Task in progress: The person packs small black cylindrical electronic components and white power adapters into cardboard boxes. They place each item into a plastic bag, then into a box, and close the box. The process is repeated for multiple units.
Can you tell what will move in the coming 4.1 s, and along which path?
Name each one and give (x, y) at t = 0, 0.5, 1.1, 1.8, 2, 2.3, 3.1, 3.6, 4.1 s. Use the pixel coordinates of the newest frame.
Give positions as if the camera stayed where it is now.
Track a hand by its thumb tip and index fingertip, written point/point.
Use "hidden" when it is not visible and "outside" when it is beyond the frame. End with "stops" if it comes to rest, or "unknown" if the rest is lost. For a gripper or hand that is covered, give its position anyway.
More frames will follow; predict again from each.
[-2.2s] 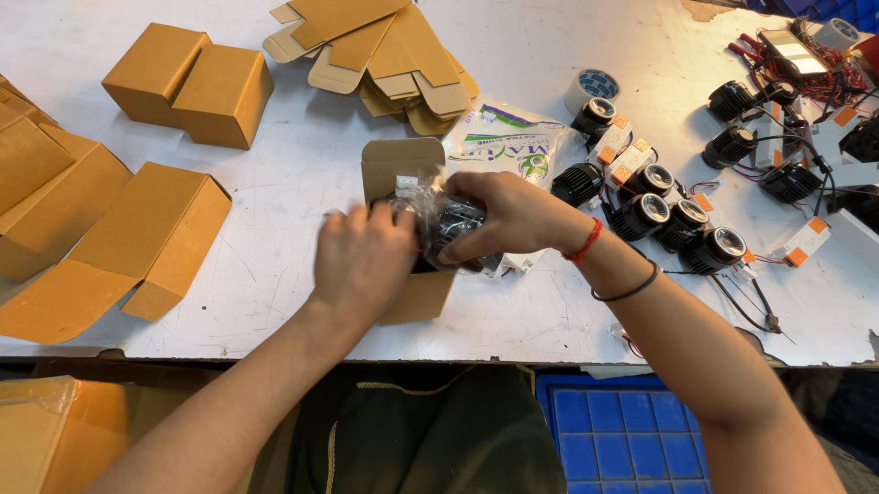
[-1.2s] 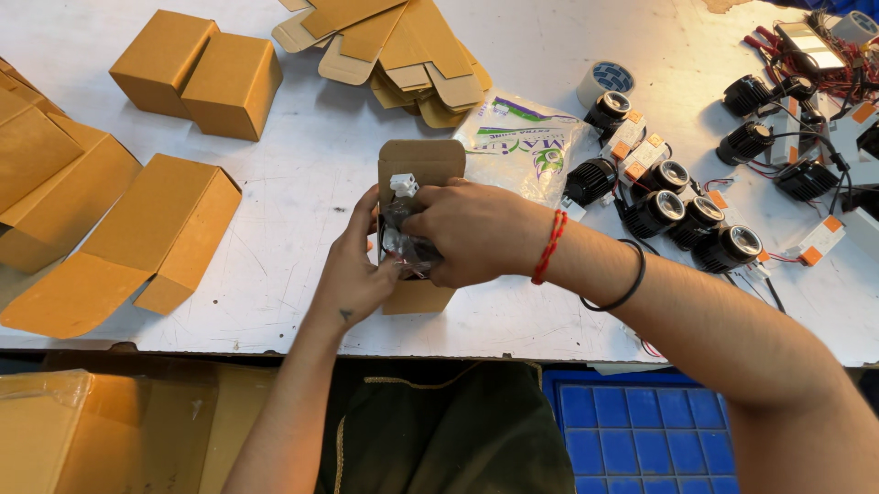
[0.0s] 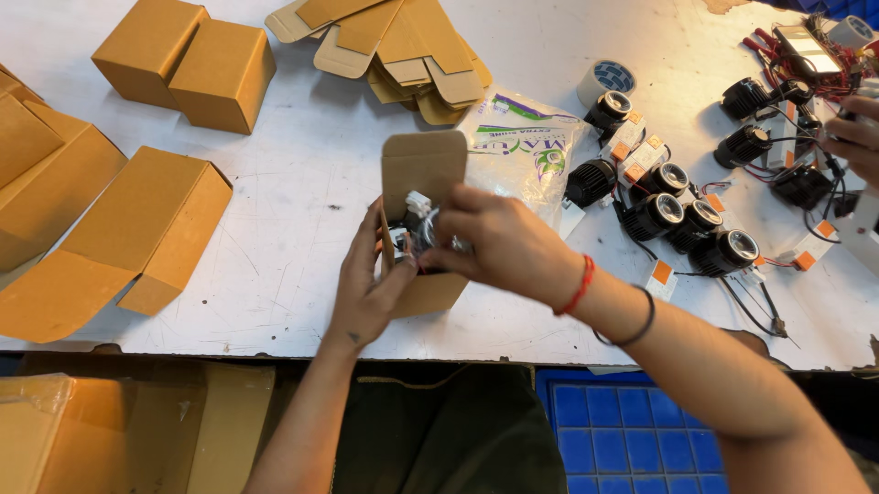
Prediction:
small brown cardboard box: (423, 240) (438, 248) (453, 277) (444, 269) (452, 271) (452, 270) (460, 270) (479, 267) (470, 281)
black cylindrical light in plastic wrap: (433, 244) (438, 264) (460, 296) hidden hidden hidden hidden (486, 283) (473, 305)
left hand: (410, 261)/(383, 195) (413, 265)/(388, 205) (429, 302)/(407, 240) (476, 342)/(425, 272) (480, 342)/(425, 271) (482, 339)/(424, 272) (483, 339)/(427, 277) (476, 339)/(424, 251) (462, 322)/(466, 276)
right hand: (429, 265)/(443, 242) (462, 294)/(442, 250) (479, 298)/(468, 294) (426, 307)/(428, 276) (440, 305)/(448, 274) (441, 311)/(430, 278) (448, 312)/(445, 288) (566, 240)/(523, 223) (477, 280)/(466, 251)

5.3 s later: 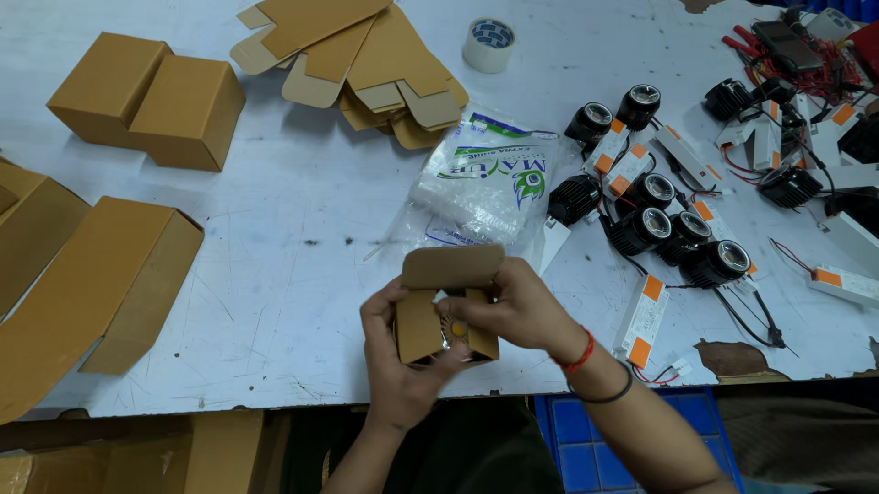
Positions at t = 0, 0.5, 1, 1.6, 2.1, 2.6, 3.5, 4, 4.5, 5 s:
small brown cardboard box: (446, 316) (455, 320) (462, 336) (464, 341) (470, 347) (464, 343) (466, 342) (467, 341) (472, 368) (464, 358)
black cylindrical light in plastic wrap: (457, 331) (460, 333) (469, 353) (473, 352) (472, 354) (470, 357) (472, 360) (475, 359) hidden hidden
left hand: (452, 335)/(407, 291) (442, 328)/(409, 292) (440, 353)/(411, 309) (440, 346)/(416, 305) (446, 352)/(424, 311) (379, 367)/(405, 292) (433, 325)/(443, 305) (470, 366)/(451, 303) (443, 368)/(459, 355) (468, 388)/(433, 314)
right hand: (450, 307)/(441, 277) (455, 299)/(443, 275) (466, 323)/(451, 293) (500, 322)/(543, 304) (496, 449)/(467, 378) (565, 352)/(545, 347) (485, 388)/(505, 302) (481, 366)/(493, 301) (504, 365)/(500, 358) (475, 411)/(485, 361)

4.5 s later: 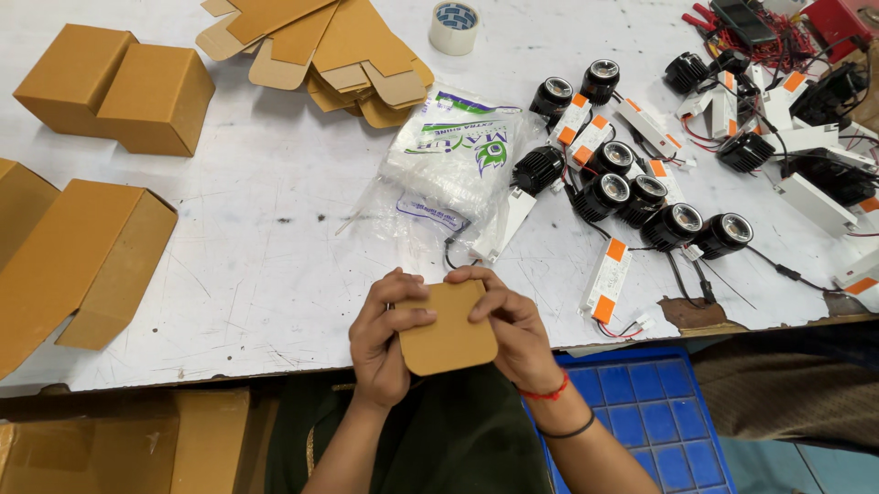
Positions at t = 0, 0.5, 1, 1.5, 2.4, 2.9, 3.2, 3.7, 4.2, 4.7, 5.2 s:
small brown cardboard box: (446, 327) (440, 320) (438, 319) (436, 306) (436, 283) (425, 241) (425, 225) (426, 228) (434, 235) (429, 229) (426, 257)
left hand: (419, 328)/(432, 312) (447, 350)/(407, 278) (453, 353)/(405, 277) (442, 353)/(417, 285) (432, 345)/(425, 303) (412, 278)/(418, 266) (407, 283)/(413, 271) (404, 276)/(419, 252) (392, 173)/(418, 178) (383, 202)/(385, 175) (443, 307)/(376, 239)
right hand: (478, 322)/(474, 316) (452, 368)/(458, 319) (453, 348)/(437, 317) (460, 343)/(436, 319) (465, 337)/(440, 317) (441, 289)/(433, 278) (425, 306)/(432, 285) (542, 187)/(508, 134) (504, 169)/(438, 167) (485, 168)/(446, 125) (527, 197)/(484, 185)

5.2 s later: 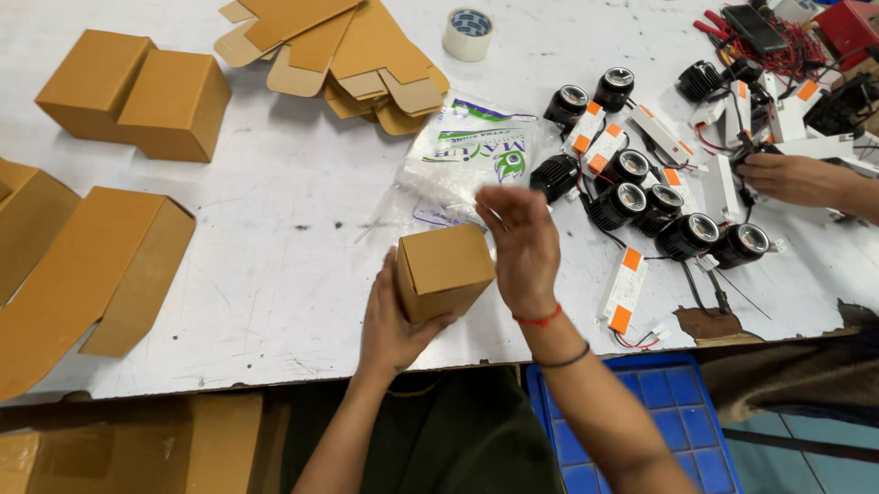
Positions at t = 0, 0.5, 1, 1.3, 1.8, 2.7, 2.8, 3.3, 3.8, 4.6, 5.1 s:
small brown cardboard box: (444, 272) (343, 239) (119, 53) (113, 54) (188, 69) stops
small brown cardboard box: (107, 272) (107, 272) (107, 272) (107, 272) (107, 272) (292, 267) (330, 252) (348, 242) (227, 245) stops
clear plastic bag: hidden hidden hidden hidden hidden hidden hidden hidden hidden (452, 245) (419, 291)
left hand: (454, 318)/(388, 250) (296, 248)/(316, 248) (305, 245)/(290, 263) (305, 251)/(291, 266) (311, 226)/(301, 225) (263, 331)/(274, 312) (259, 319)/(262, 304) (402, 278)/(385, 252) (431, 329)/(426, 310) (465, 207)/(469, 176) (397, 356)/(417, 330)
right hand: (539, 210)/(496, 198) (400, 258)/(385, 242) (151, 58)/(203, 75) (179, 108)/(212, 109) (417, 295)/(415, 281) (445, 310)/(447, 301) (448, 307)/(450, 298) (441, 199)/(453, 168) (455, 200)/(450, 186) (459, 251)/(451, 239) (494, 290)/(489, 292)

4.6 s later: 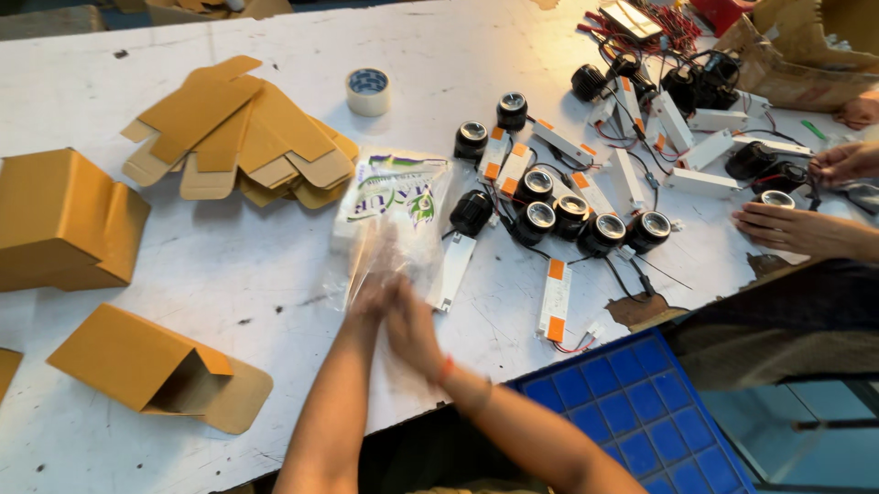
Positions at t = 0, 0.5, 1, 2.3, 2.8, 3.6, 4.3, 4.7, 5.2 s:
clear plastic bag: (391, 295) (368, 350) (375, 417) (334, 418) (373, 427) (303, 381) (300, 384) (293, 388) (295, 392)
black cylindrical light: (533, 222) (533, 222) (533, 222) (533, 222) (533, 222) (544, 225) (536, 256) (719, 239) (555, 312)
white and orange power adapter: (494, 154) (494, 154) (494, 154) (494, 154) (494, 154) (494, 154) (493, 191) (480, 212) (568, 324)
left hand: (400, 250)/(396, 220) (347, 435)/(369, 395) (421, 447)/(398, 420) (381, 369)/(376, 393) (379, 403)/(373, 414) (362, 354)/(355, 338) (360, 364)/(357, 342) (353, 368)/(351, 346) (350, 366)/(349, 346)
right hand: (396, 303)/(385, 293) (443, 330)/(440, 332) (408, 391)/(394, 377) (395, 397)/(412, 411) (419, 378)/(432, 385) (523, 223)/(560, 208) (524, 272)/(547, 226) (727, 258)/(749, 198) (815, 255)/(800, 181)

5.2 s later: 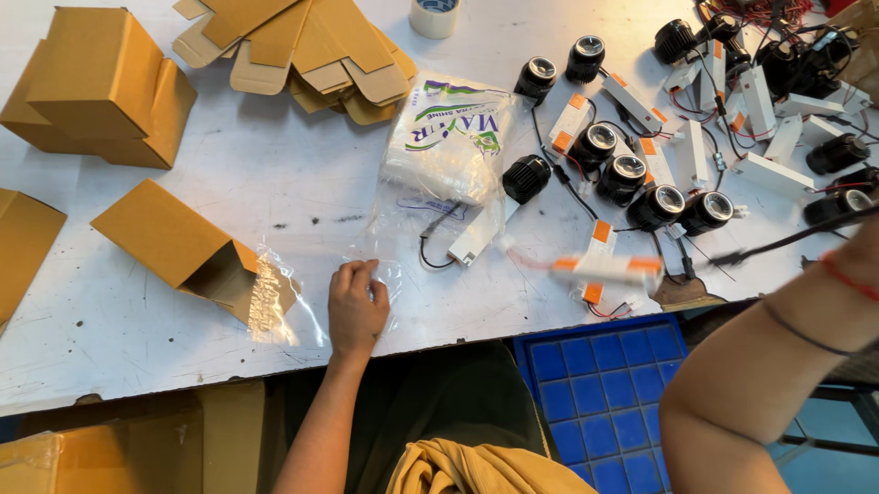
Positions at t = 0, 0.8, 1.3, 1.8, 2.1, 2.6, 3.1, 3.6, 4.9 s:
clear plastic bag: (319, 295) (304, 300) (361, 298) (385, 285) (402, 288) (385, 343) (312, 373) (305, 333) (336, 195)
black cylindrical light: (612, 246) (394, 305) (386, 300) (379, 295) (387, 282) (372, 319) (302, 334) (277, 296) (331, 185)
white and orange power adapter: (607, 269) (424, 388) hidden hidden hidden hidden (381, 367) (383, 406) (528, 327)
left hand: (373, 280)/(375, 262) (365, 272)/(366, 267) (399, 337)/(406, 309) (412, 333)/(412, 317) (413, 354)/(414, 340) (383, 346)/(358, 310) (296, 337)/(321, 325) (343, 327)/(323, 300) (286, 244)/(274, 193)
right hand: outside (400, 327)/(391, 279) (385, 332)/(380, 284) (387, 329)/(386, 267) (390, 315)/(402, 252) (372, 344)/(390, 287) (431, 409)/(431, 368) (378, 429)/(371, 397) (534, 350)/(528, 298)

